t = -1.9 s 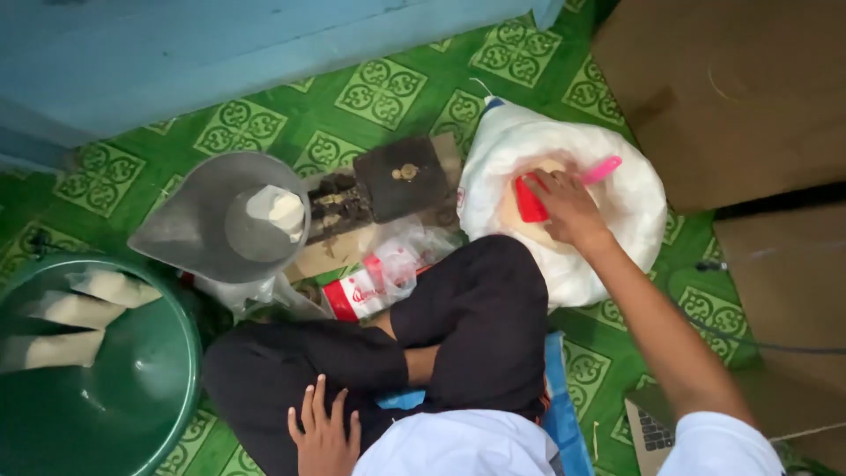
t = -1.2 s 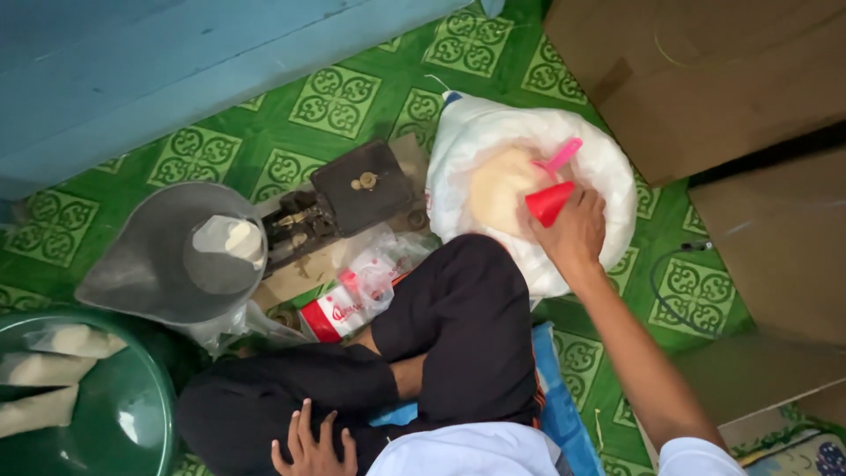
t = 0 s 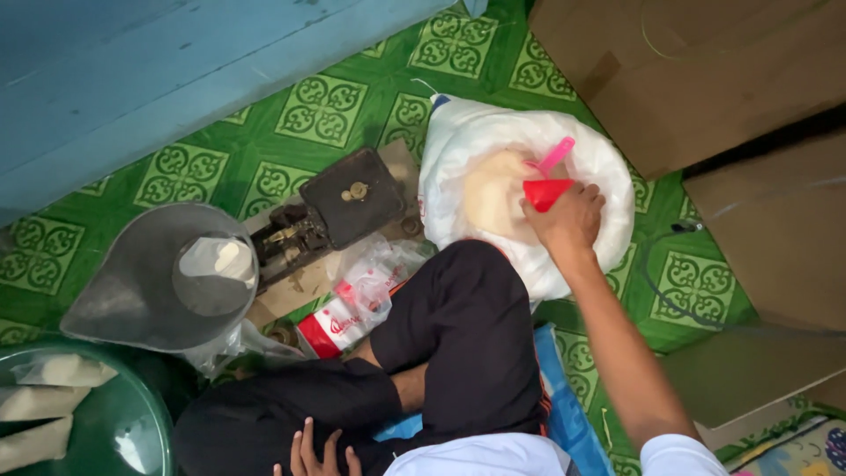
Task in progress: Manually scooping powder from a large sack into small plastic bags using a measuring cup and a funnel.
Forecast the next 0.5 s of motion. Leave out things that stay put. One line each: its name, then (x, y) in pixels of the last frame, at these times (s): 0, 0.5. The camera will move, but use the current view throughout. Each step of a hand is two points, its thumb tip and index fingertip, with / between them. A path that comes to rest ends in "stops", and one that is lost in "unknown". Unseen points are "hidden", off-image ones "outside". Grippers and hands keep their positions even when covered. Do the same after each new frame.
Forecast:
right hand: (523, 200)/(565, 192) (507, 202)/(544, 196)

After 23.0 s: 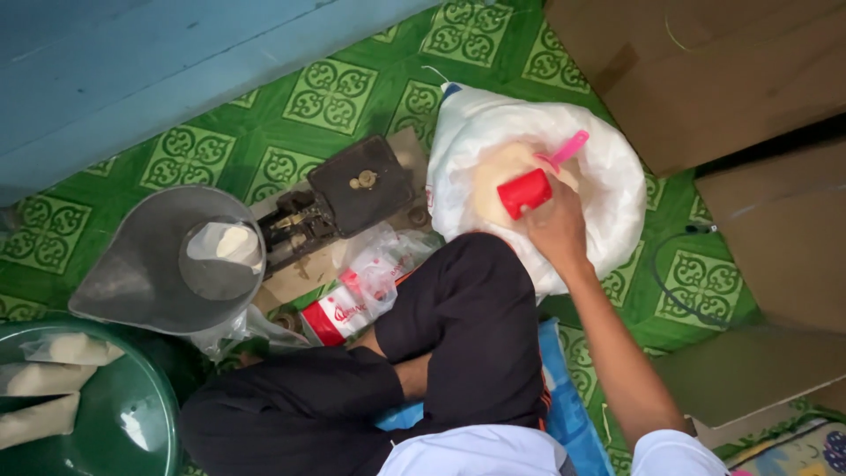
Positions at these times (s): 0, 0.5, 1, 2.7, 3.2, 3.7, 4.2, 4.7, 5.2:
small clear plastic bag of powder: (230, 243) (230, 243) (230, 243) (230, 243) (230, 243) (230, 243) (230, 243) (230, 243) (252, 217)
right hand: (525, 210)/(546, 177) (541, 196)/(542, 191) (559, 218)/(568, 195) (461, 204)/(459, 196) (462, 205)/(460, 194) (507, 233)/(530, 195) (398, 284)/(396, 263) (260, 222)/(267, 203) (262, 202)/(264, 198)

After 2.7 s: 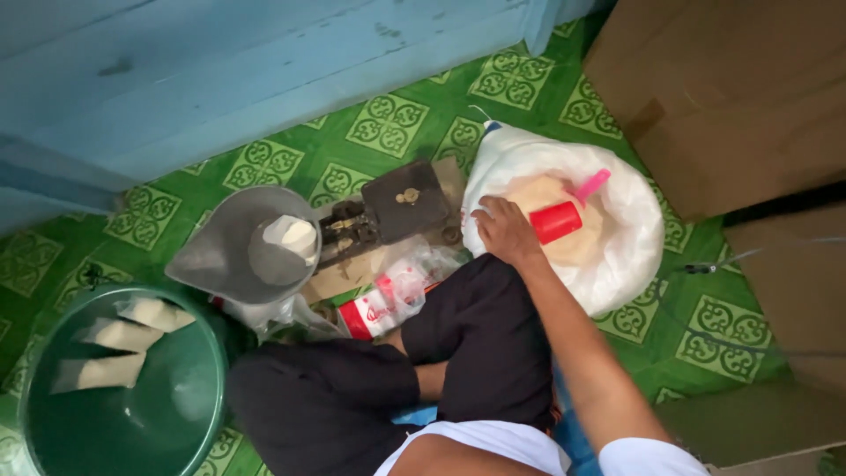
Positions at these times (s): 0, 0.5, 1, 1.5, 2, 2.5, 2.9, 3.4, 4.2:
small clear plastic bag of powder: (293, 235) (293, 235) (293, 235) (293, 235) (293, 235) (302, 217) (276, 234) (291, 221) (292, 218)
right hand: (476, 221)/(475, 214) (477, 221)/(475, 211) (515, 249)/(536, 217) (414, 283)/(414, 265) (306, 217)/(314, 203) (309, 205)/(311, 203) (271, 218)/(276, 216) (303, 204)/(305, 200) (289, 207)/(288, 201)

